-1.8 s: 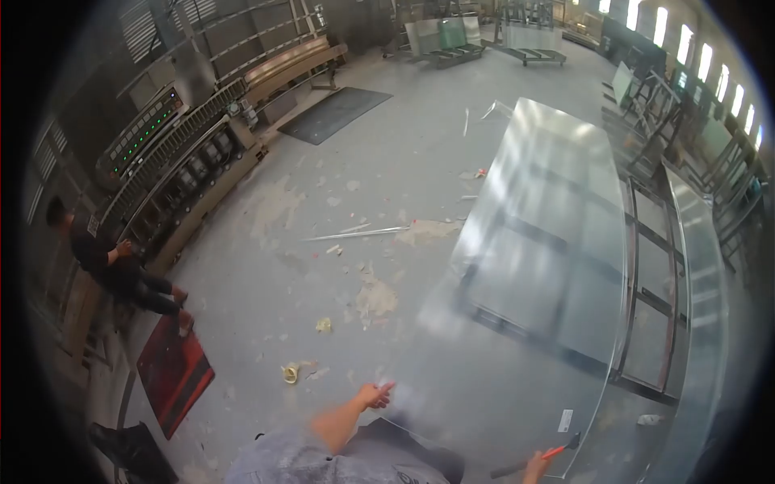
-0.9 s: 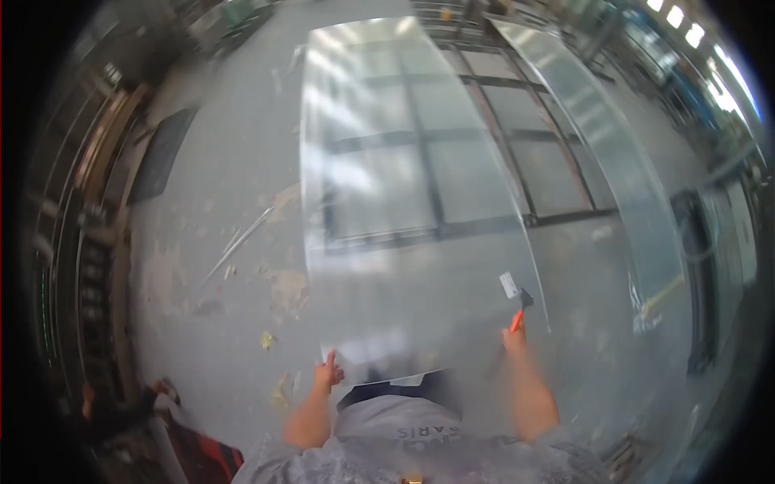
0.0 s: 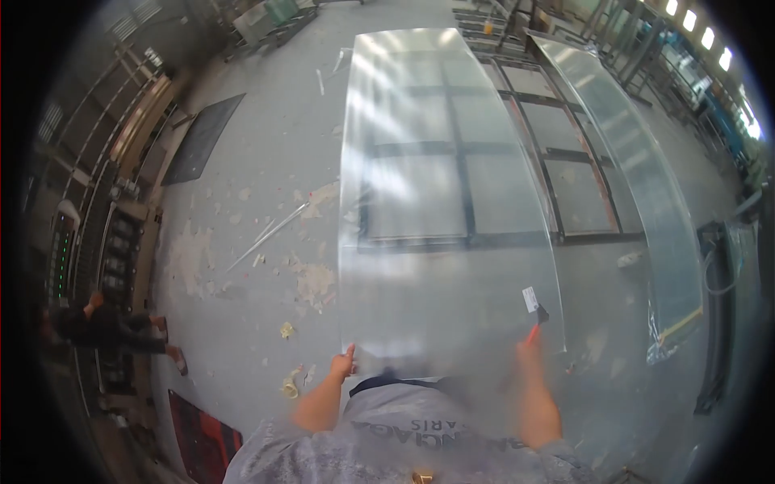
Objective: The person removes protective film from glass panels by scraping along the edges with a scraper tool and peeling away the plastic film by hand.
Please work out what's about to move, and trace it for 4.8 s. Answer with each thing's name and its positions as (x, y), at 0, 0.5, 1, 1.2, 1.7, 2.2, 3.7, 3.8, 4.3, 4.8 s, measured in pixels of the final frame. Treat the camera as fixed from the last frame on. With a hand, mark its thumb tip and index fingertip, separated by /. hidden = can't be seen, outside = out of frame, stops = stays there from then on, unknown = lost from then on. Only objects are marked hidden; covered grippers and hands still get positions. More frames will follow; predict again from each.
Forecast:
orange-handled scraper: (533, 338) (534, 328) (531, 337) (528, 339) (527, 341) (526, 340) (528, 336) (529, 335) (542, 371) (524, 361)
right hand: (519, 344)/(538, 328) (519, 339)/(525, 334) (517, 345)/(531, 329) (516, 344)/(532, 326) (516, 343)/(533, 326) (514, 346)/(532, 326) (514, 344)/(532, 324) (514, 344)/(532, 324) (535, 359)/(532, 355) (533, 352)/(522, 349)

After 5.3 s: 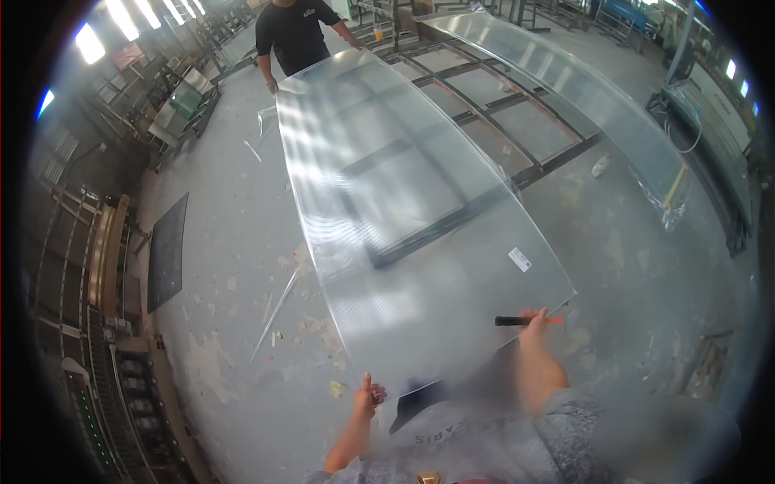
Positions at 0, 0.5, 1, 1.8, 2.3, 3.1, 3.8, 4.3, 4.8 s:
orange-handled scraper: (542, 321) (538, 326) (527, 341) (616, 318) (725, 238) (734, 208) (724, 175) (701, 188) (590, 281)
large ribbed glass panel: (400, 206) (408, 199) (427, 217) (518, 201) (531, 163) (618, 118) (597, 106) (559, 116) (439, 177)
left hand: (368, 374)/(377, 386) (363, 380)/(371, 395) (339, 399)/(349, 416) (411, 470)/(400, 465) unknown
right hand: (548, 307)/(534, 309) (544, 313)/(530, 315) (533, 326)/(519, 330) (603, 305)/(595, 310) (723, 248)/(707, 233) (740, 186)/(727, 174) (725, 153)/(715, 154) (704, 169)/(692, 172) (600, 266)/(586, 271)

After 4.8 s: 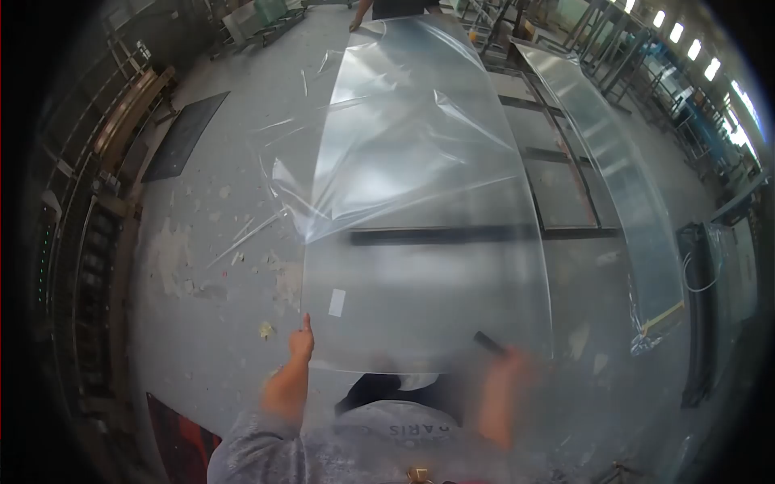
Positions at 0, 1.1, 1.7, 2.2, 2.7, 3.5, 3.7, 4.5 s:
orange-handled scraper: (512, 359) (497, 378) (456, 339) (367, 324) (366, 326) (363, 220) (332, 168) (347, 110)
large ribbed glass panel: (424, 194) (418, 171) stops
large clear plastic film sheet: (369, 151) (369, 151) (349, 165) (344, 155) (327, 143) (218, 199) (249, 190) (268, 113)
left hand: (306, 316)/(307, 339) (321, 304)/(291, 284) (312, 190)/(307, 191) (303, 176)/(308, 167) (277, 186)/(274, 189) (177, 251)/(176, 256) (178, 204)/(175, 206) (302, 101)/(304, 103)
right hand: (528, 352)/(515, 349) (508, 369)/(494, 370) (450, 328)/(444, 334) (360, 314)/(362, 323) (362, 316)/(368, 324) (360, 208)/(367, 218) (330, 160)/(334, 170) (345, 106)/(346, 113)

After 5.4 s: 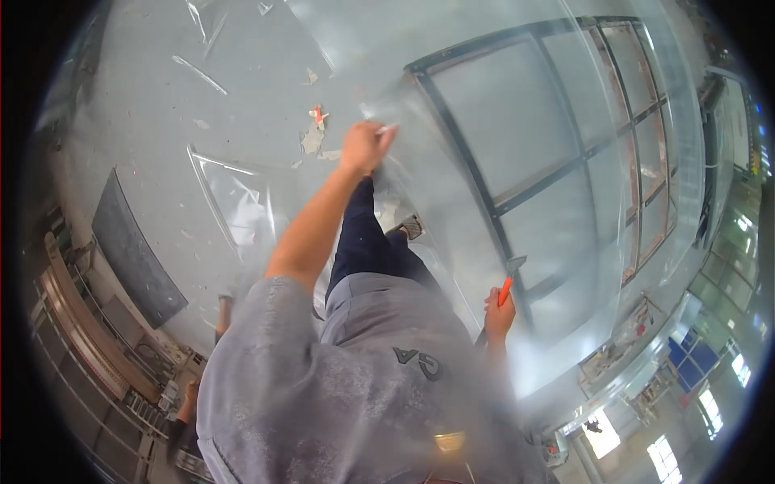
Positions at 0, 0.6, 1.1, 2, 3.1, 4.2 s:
orange-handled scraper: (503, 298) (471, 328) hidden hidden (469, 334) (573, 321)
clear plastic film strip: (390, 127) (442, 302) (353, 403) (277, 472) hidden hidden
left hand: (396, 136)/(382, 145) (451, 350)/(434, 349) (430, 386)/(429, 378) (431, 342)/(432, 335) (289, 255)/(289, 255) (618, 275)/(630, 269)
right hand: (494, 288)/(493, 292) (475, 321)/(467, 317) (416, 449)/(413, 449) (274, 417)/(266, 421) (470, 342)/(471, 338) (575, 326)/(579, 326)

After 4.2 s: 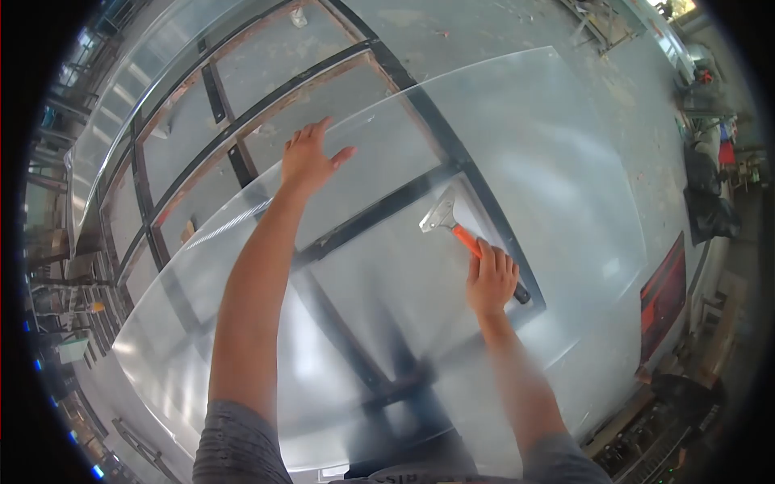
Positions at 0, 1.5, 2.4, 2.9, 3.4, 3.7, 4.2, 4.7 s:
orange-handled scraper: (473, 246) (467, 154) (465, 150) (294, 252) (265, 307) stops
clear plastic film strip: hidden (312, 139) (221, 197) (201, 223) (170, 253) (169, 255) (190, 219) (183, 214)
left hand: (348, 146)/(326, 116) (298, 162)/(279, 147) (189, 219)/(189, 227) (177, 245)/(178, 245) (146, 258)/(150, 256) (147, 257)/(150, 255) (153, 254)/(156, 254) (155, 253)/(160, 256)
right hand: (477, 254)/(482, 241) (453, 159)/(460, 146) (449, 158)/(458, 144) (272, 275)/(277, 258) (188, 279)/(179, 267) (176, 251)/(176, 245) (178, 192)/(185, 186) (194, 208)/(206, 202)

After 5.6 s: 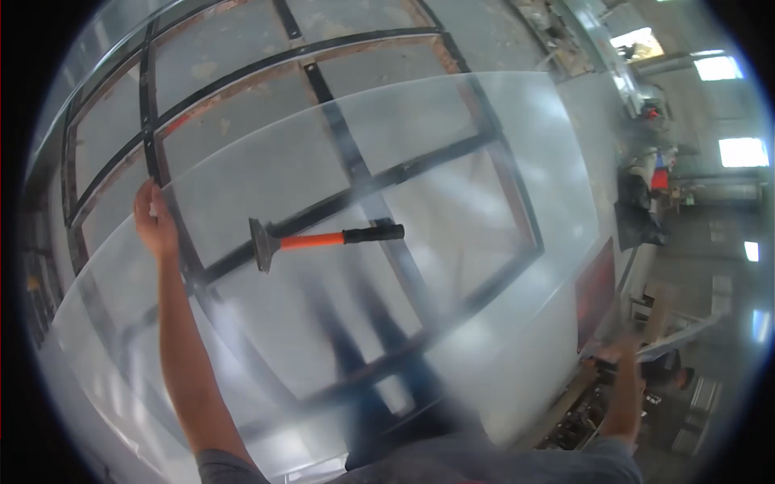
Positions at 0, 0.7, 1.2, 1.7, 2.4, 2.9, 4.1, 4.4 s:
orange-handled scraper: (320, 240) (348, 191) (527, 125) (523, 123) (546, 123) (543, 114) (630, 200) (627, 199)
left hand: (156, 192)/(152, 185) (313, 258)/(293, 242) (452, 80)/(441, 73) (449, 74)/(438, 75) (436, 70)/(433, 69) (488, 136)/(479, 116) (562, 228)/(555, 232) (596, 239)/(591, 248)
right hand: (620, 328)/(636, 315) (409, 207)/(416, 191) (531, 151)/(533, 152) (528, 151)/(531, 152) (544, 145)/(539, 143) (557, 151)/(554, 151) (629, 209)/(629, 210) (626, 206)/(626, 206)

